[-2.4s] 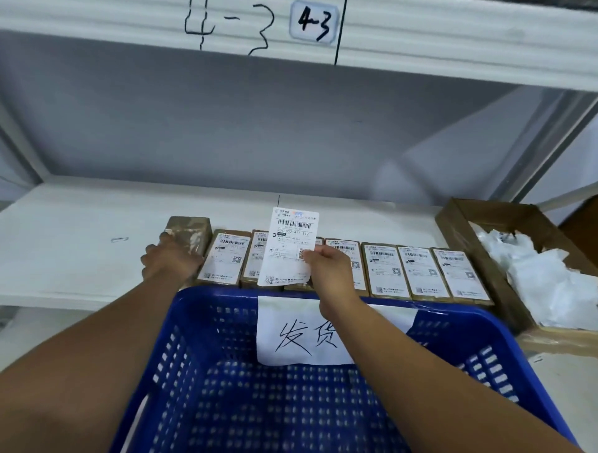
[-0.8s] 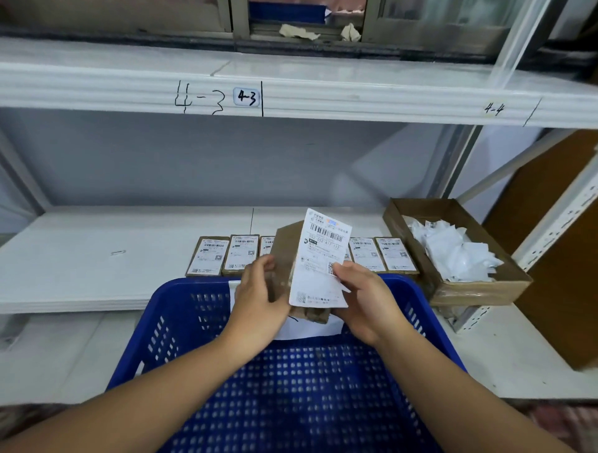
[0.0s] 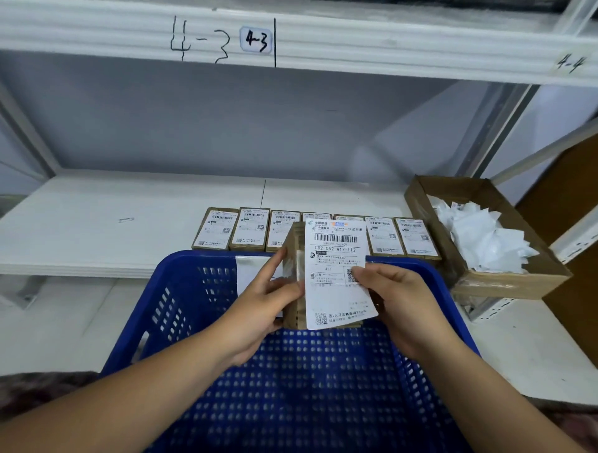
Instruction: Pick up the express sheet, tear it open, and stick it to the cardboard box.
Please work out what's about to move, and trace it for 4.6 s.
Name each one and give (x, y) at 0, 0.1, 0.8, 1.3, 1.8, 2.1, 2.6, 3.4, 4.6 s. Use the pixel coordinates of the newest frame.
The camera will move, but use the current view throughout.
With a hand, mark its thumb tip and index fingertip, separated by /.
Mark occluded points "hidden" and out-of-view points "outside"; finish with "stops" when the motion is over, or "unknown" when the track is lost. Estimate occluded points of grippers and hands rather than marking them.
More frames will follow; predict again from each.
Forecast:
white shipping label: (337, 273) (339, 276) (339, 284) (342, 288) (345, 283) (343, 285) (343, 287) (343, 289) (336, 295)
larger cardboard box: (322, 275) (323, 278) (325, 286) (327, 289) (329, 286) (328, 288) (328, 289) (328, 291) (324, 295)
left hand: (309, 282)/(293, 241) (312, 284)/(296, 242) (308, 284)/(298, 249) (311, 289)/(296, 254) (313, 294)/(299, 257) (312, 292)/(297, 259) (312, 294)/(297, 261) (315, 301)/(297, 261) (316, 306)/(291, 257)
right hand: (354, 270)/(342, 274) (355, 271)/(347, 279) (356, 278)/(345, 284) (357, 280)/(347, 286) (360, 277)/(349, 282) (359, 278)/(348, 280) (358, 279)/(345, 277) (356, 282)/(345, 280) (338, 290)/(345, 289)

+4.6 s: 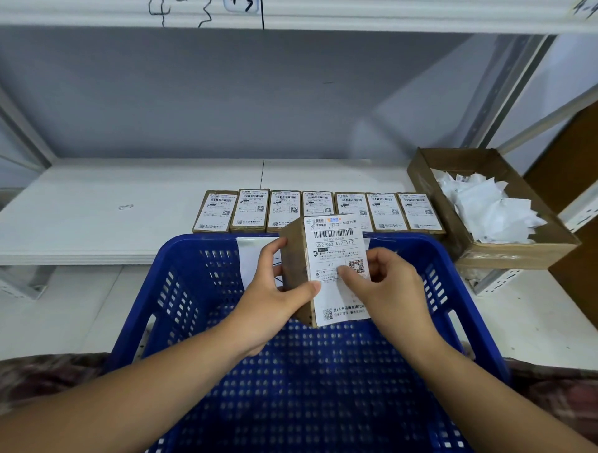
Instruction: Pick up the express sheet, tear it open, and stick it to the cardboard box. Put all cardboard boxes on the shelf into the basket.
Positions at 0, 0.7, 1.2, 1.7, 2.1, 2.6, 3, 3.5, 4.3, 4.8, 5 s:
white shipping label: (337, 269) (327, 256) (346, 283) (308, 227) (320, 232) (296, 239) (245, 188) (171, 181) (172, 200) stops
larger cardboard box: (325, 270) (320, 258) (343, 282) (307, 230) (319, 237) (307, 240) (257, 201) (173, 192) (173, 209) stops
left hand: (318, 281)/(291, 234) (307, 268)/(290, 233) (325, 293)/(315, 255) (284, 239)/(281, 211) (313, 272)/(290, 222) (313, 256)/(287, 217) (270, 208)/(244, 191) (192, 196)/(169, 172) (219, 202)/(215, 183) (345, 207)/(345, 196) (374, 216)/(374, 204)
right hand: (339, 265)/(347, 264) (332, 274)/(326, 251) (350, 250)/(350, 205) (327, 283)/(330, 232) (341, 273)/(335, 250) (299, 281)/(334, 238) (277, 250)/(294, 216) (282, 213)/(282, 206) (346, 221)/(348, 216) (415, 221)/(418, 214) (419, 218)/(421, 207)

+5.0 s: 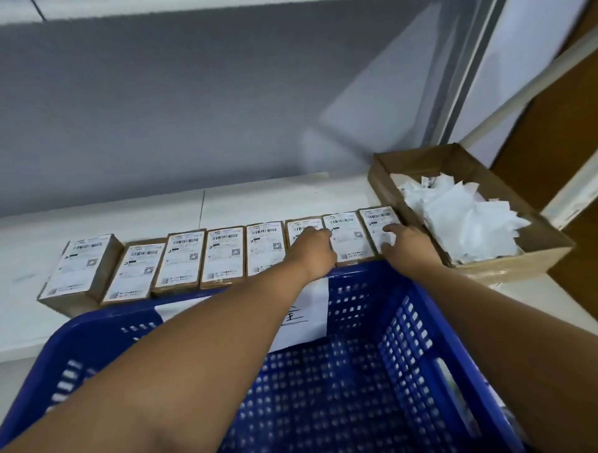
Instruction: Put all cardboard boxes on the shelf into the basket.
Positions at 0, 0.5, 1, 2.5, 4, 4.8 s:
small labeled cardboard box: (348, 236) (347, 231) (346, 229) (317, 228) (316, 367) (333, 364)
small labeled cardboard box: (381, 227) (382, 224) (383, 222) (387, 233) (360, 357) (371, 361)
left hand: (329, 250)/(329, 233) (367, 247)/(348, 232) (380, 236)/(328, 225) (351, 240)/(298, 204) (340, 380)/(306, 347) (349, 376)/(319, 351)
right hand: (384, 243)/(385, 227) (378, 241)/(392, 232) (376, 247)/(390, 230) (356, 268)/(402, 220) (351, 386)/(365, 353) (359, 387)/(355, 373)

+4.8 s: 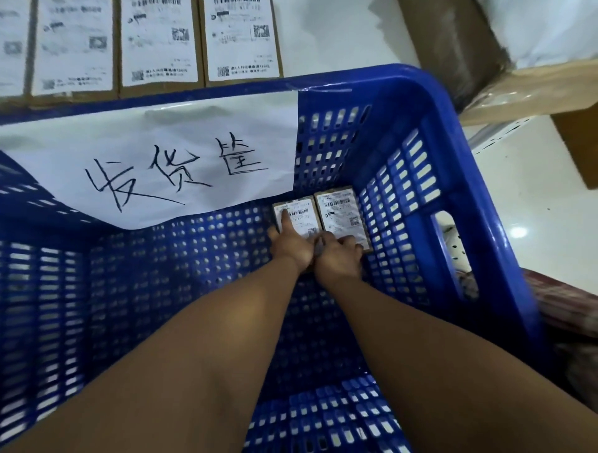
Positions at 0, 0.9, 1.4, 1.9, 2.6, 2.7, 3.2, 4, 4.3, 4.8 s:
small labeled cardboard box: (159, 37) (159, 37) (159, 37) (164, 33) (186, 19) outside outside (153, 259) (182, 255) (199, 241)
small labeled cardboard box: (240, 34) (240, 34) (240, 34) (245, 27) (291, 4) outside outside (268, 237) (265, 247) (259, 231)
left hand: (314, 233)/(282, 208) (269, 193)/(270, 172) (125, 80)/(107, 3) (147, 67)/(137, 26) (232, 48)/outside (228, 9)/outside (161, 18)/outside (190, 284)/(135, 231) (214, 280)/(176, 236) (228, 257)/(196, 227)
right hand: (325, 244)/(322, 230) (314, 198)/(319, 159) (241, 74)/(232, 6) (205, 59)/(183, 14) (252, 43)/outside (242, 7)/outside (178, 26)/outside (231, 292)/(269, 235) (240, 290)/(266, 242) (235, 264)/(257, 225)

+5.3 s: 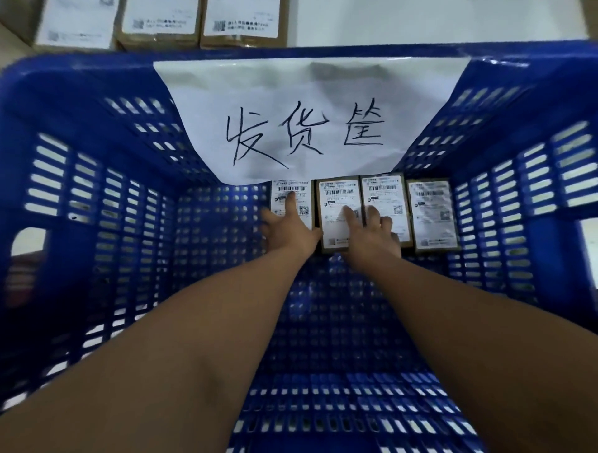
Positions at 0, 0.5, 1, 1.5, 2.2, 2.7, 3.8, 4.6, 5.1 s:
small labeled cardboard box: (159, 16) (159, 16) (159, 16) (159, 16) outside outside (169, 106) (198, 236) (191, 212)
small labeled cardboard box: (243, 17) (243, 17) (243, 17) (243, 17) outside outside (320, 102) (265, 234) (246, 211)
left hand: (318, 227)/(289, 192) (303, 236)/(290, 196) (260, 143)/(264, 148) (175, 26)/outside outside (236, 23)/outside (240, 177)/(135, 52) (233, 261)/(194, 219) (226, 229)/(186, 200)
right hand: (348, 253)/(349, 202) (356, 238)/(358, 201) (308, 176)/(305, 174) (269, 51)/(261, 4) (219, 23)/outside (265, 31)/outside (260, 182)/(359, 83) (238, 270)/(276, 227) (224, 240)/(253, 203)

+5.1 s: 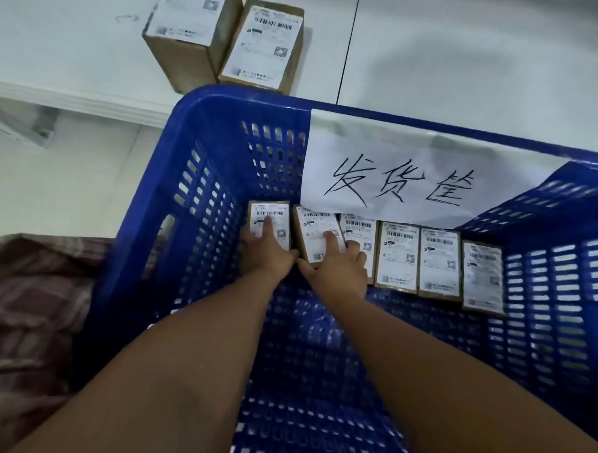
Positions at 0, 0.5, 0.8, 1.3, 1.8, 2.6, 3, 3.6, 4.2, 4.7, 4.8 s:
white shipping label: (185, 16) (185, 16) (185, 16) (185, 16) (185, 16) outside outside (280, 5) outside outside outside
larger cardboard box: (191, 37) (191, 37) (191, 37) (191, 37) (191, 37) (199, 11) outside (285, 21) (328, 7) outside outside
small labeled cardboard box: (263, 47) (263, 47) (263, 47) (263, 47) (263, 47) (279, 47) (359, 49) (386, 55) (425, 74) outside (542, 4)
small labeled cardboard box: (269, 225) (277, 225) (274, 231) (275, 235) stops
left hand: (297, 247)/(265, 214) (295, 241)/(273, 212) (284, 261)/(271, 220) (308, 214)/(311, 195) (245, 86)/(236, 54) (222, 35)/outside (251, 31)/outside (295, 31)/outside (335, 41)/outside (443, 20)/outside (474, 31)/outside
right hand: (299, 258)/(328, 231) (323, 274)/(321, 239) (318, 278)/(319, 248) (339, 233)/(334, 208) (285, 96)/(298, 73) (211, 100)/(232, 70) (300, 77)/(318, 65) (318, 67)/(330, 35) (372, 87)/(422, 41) (448, 42)/outside (478, 44)/outside

